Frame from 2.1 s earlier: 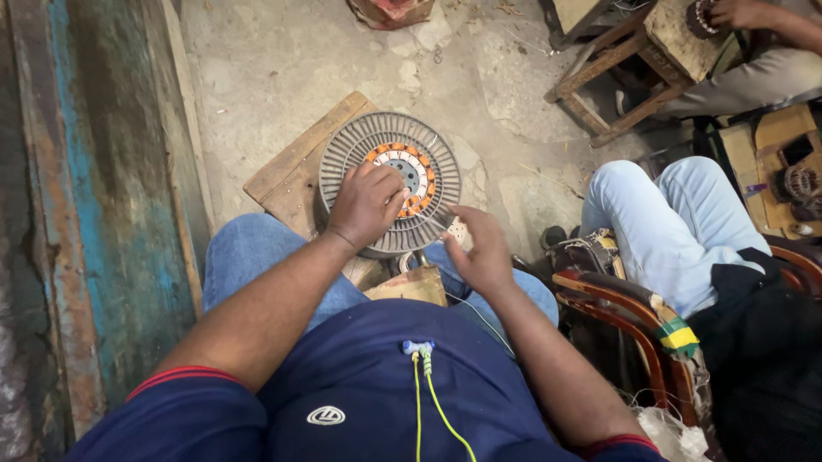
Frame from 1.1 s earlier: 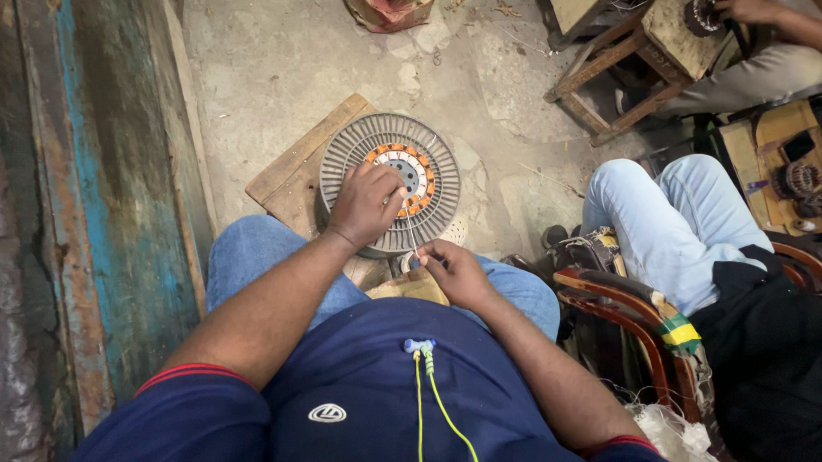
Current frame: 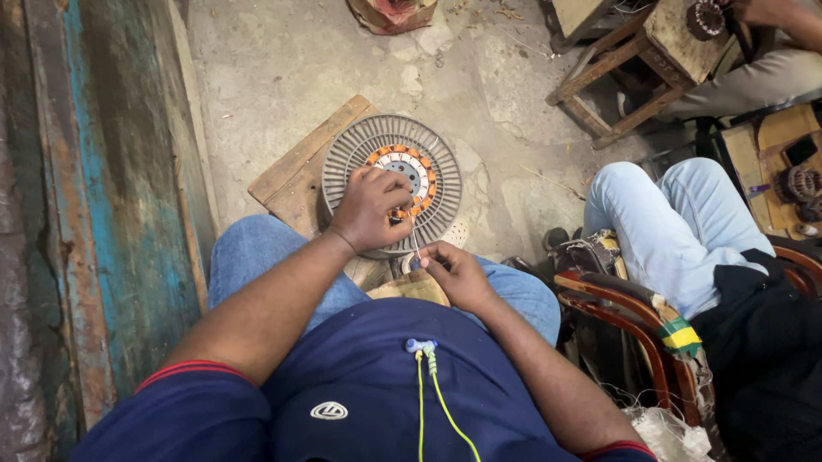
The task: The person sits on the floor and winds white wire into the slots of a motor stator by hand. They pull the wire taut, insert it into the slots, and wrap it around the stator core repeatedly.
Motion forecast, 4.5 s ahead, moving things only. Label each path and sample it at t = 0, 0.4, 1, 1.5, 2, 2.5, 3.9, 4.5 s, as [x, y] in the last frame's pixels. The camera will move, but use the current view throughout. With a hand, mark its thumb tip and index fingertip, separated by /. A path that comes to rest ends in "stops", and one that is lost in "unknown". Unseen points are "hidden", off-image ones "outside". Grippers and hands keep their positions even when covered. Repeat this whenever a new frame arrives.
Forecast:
white string: [414, 234] [416, 239] [418, 239] [415, 231] [414, 232] [418, 233] [422, 214] [423, 216]
left hand: [408, 220]/[403, 208] [417, 227]/[405, 213] [417, 226]/[409, 197] [402, 205]/[404, 196] [400, 213]/[400, 203] [421, 232]/[405, 206] [415, 221]/[417, 198] [415, 221]/[424, 194]
right hand: [421, 262]/[417, 257] [423, 261]/[420, 256] [426, 261]/[423, 256] [425, 262]/[421, 256] [427, 262]/[422, 256] [430, 264]/[422, 266] [447, 230]/[438, 231] [446, 233]/[435, 232]

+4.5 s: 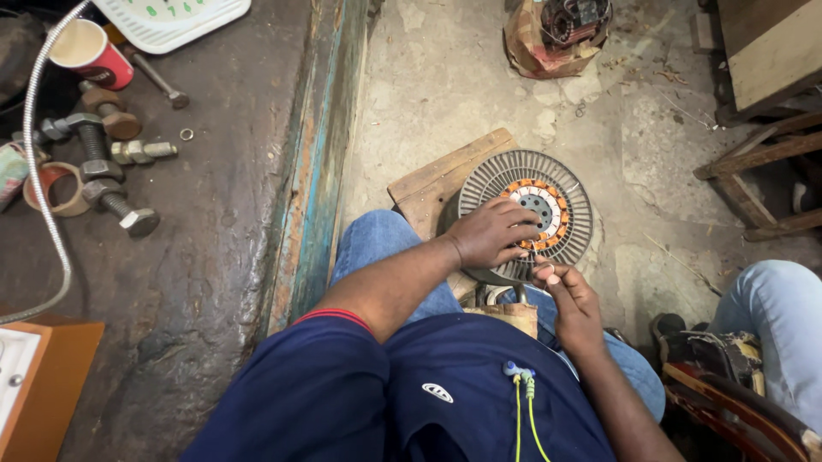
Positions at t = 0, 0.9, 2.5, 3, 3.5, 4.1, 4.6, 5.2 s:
white string: [533, 254] [535, 252] [655, 222] [593, 90] [550, 110] [506, 215] [485, 174] [497, 175]
left hand: [523, 257]/[540, 233] [525, 255]/[532, 232] [754, 158]/[746, 159] unknown
right hand: [551, 278]/[539, 274] [545, 279]/[535, 277] [564, 326]/[549, 311] [565, 323]/[552, 312] [549, 320]/[546, 301] [502, 332]/[492, 314] [542, 330]/[540, 304] [545, 332]/[533, 321]

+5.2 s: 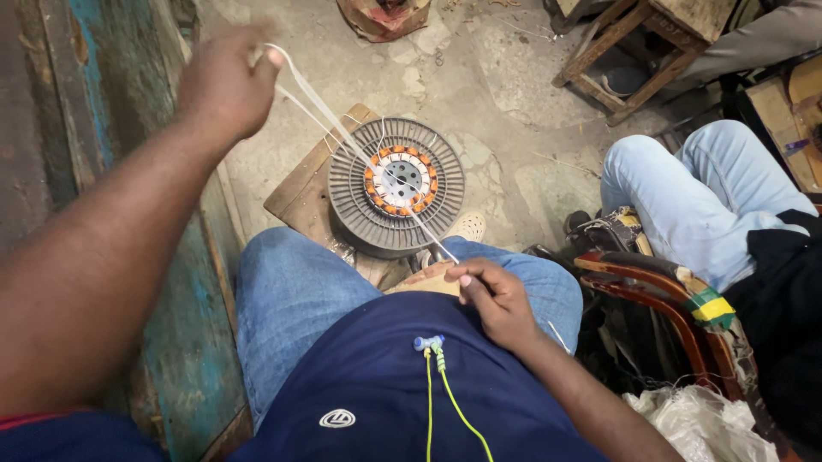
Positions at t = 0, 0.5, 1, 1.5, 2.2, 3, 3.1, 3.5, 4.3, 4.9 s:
white string: [360, 154] [403, 177] [383, 171] [369, 195] [355, 207] [405, 221] [404, 218] [401, 183] [401, 238] [367, 196]
left hand: [291, 66]/[301, 36] [362, 138]/[352, 140] [393, 245]/[416, 239] [426, 275]/[439, 252] [421, 280]/[441, 228] [380, 218]/[383, 215] [374, 207]/[377, 206] [332, 156]/[324, 149] [328, 234]/[323, 227] [312, 194]/[308, 184]
right hand: [464, 280]/[451, 274] [456, 293]/[448, 284] [453, 306]/[448, 291] [451, 300]/[445, 294] [450, 297]/[435, 294] [472, 274]/[469, 254] [472, 271]/[466, 251] [530, 256]/[524, 248] [545, 272]/[544, 268] [502, 227]/[499, 223]

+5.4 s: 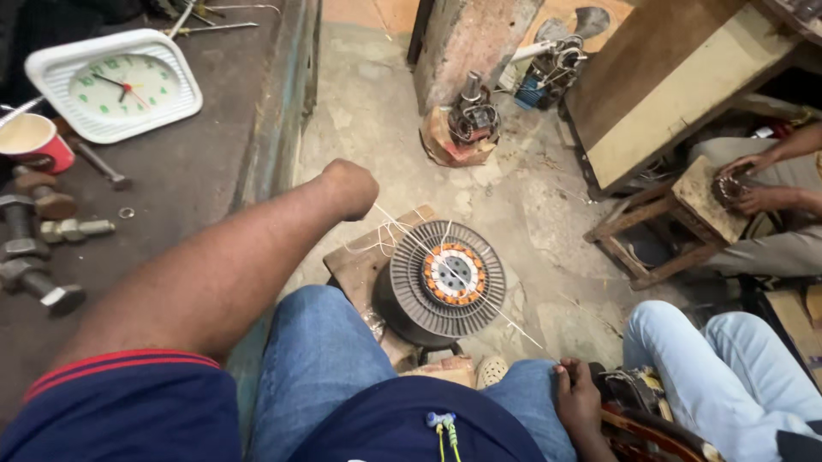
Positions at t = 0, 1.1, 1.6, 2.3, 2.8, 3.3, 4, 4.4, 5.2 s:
white string: [430, 254] [439, 280] [464, 298] [463, 290] [462, 290] [467, 292] [470, 326] [439, 296] [451, 280]
thin copper wire needle: hidden hidden hidden hidden hidden hidden hidden [501, 307] [465, 278]
left hand: [347, 205]/[352, 202] [376, 240]/[386, 190] [440, 305]/[455, 298] [442, 297]/[446, 289] [437, 284]/[434, 279] [445, 280]/[446, 268] [469, 339]/[466, 328] [407, 301]/[408, 296] [438, 276]/[431, 274]
right hand: [558, 360]/[566, 356] [544, 366]/[548, 364] [544, 364]/[550, 363] [549, 364]/[555, 365] [551, 363]/[561, 364] [555, 366]/[563, 367] [519, 340]/[524, 336] [519, 314]/[523, 309] [481, 281]/[476, 275]

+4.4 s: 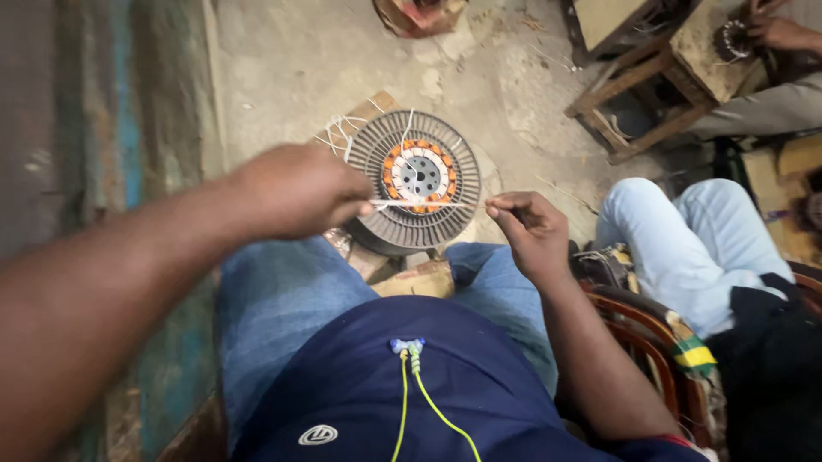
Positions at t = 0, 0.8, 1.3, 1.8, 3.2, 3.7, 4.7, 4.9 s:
white string: [405, 203] [417, 182] [415, 181] [417, 180] [407, 172] [400, 169] [392, 189] [383, 184]
thin copper wire needle: [475, 205] [434, 177] [426, 181] [426, 178] hidden hidden [484, 256] [475, 253]
left hand: [366, 216]/[367, 208] [397, 183]/[390, 180] [401, 182]/[394, 180] [400, 180]/[394, 178] [390, 169]/[388, 159] [384, 174]/[382, 164] [354, 180]/[350, 161] [343, 174]/[339, 152]
right hand: [494, 211]/[499, 205] [452, 178]/[447, 172] [440, 184]/[434, 180] [438, 180]/[434, 175] [441, 223]/[443, 200] [427, 218]/[430, 209] [519, 279]/[517, 277] [506, 275]/[505, 272]

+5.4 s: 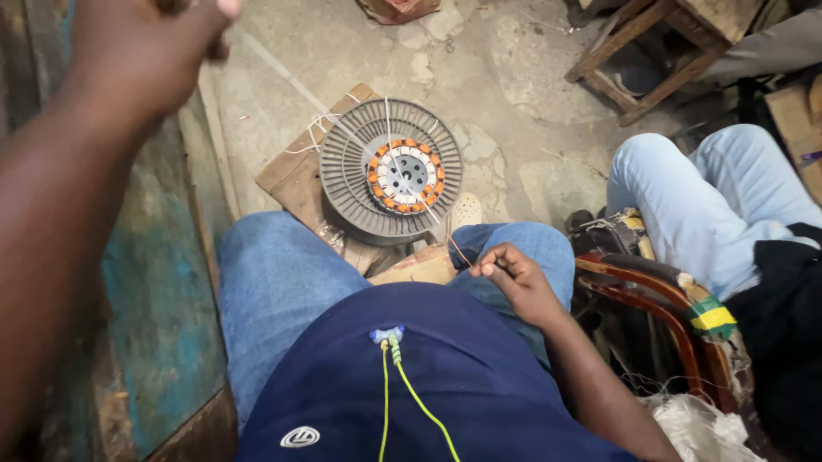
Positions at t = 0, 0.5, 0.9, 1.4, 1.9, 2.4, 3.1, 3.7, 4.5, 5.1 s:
white string: [340, 126] [396, 106] [414, 204] [412, 203] [416, 203] [426, 207] [428, 208] [433, 212] [434, 209] [467, 227]
thin copper wire needle: [459, 252] [454, 254] [438, 248] [436, 249] [453, 257] [471, 253] [465, 249] [473, 263] [482, 278] hidden
left hand: [235, 9]/[218, 2] [328, 1]/outside [409, 207]/[417, 192] [401, 198]/[408, 192] [409, 195]/[410, 189] [419, 198]/[419, 189] [422, 200]/[423, 192] stops
right hand: [483, 270]/[481, 268] [475, 263]/[473, 259] [465, 266]/[463, 263] [461, 263]/[459, 260] [481, 272]/[479, 269] [501, 269]/[499, 268] [500, 280]/[501, 278] [437, 228]/[446, 206] [445, 225]/[439, 233] [534, 280]/[526, 284]

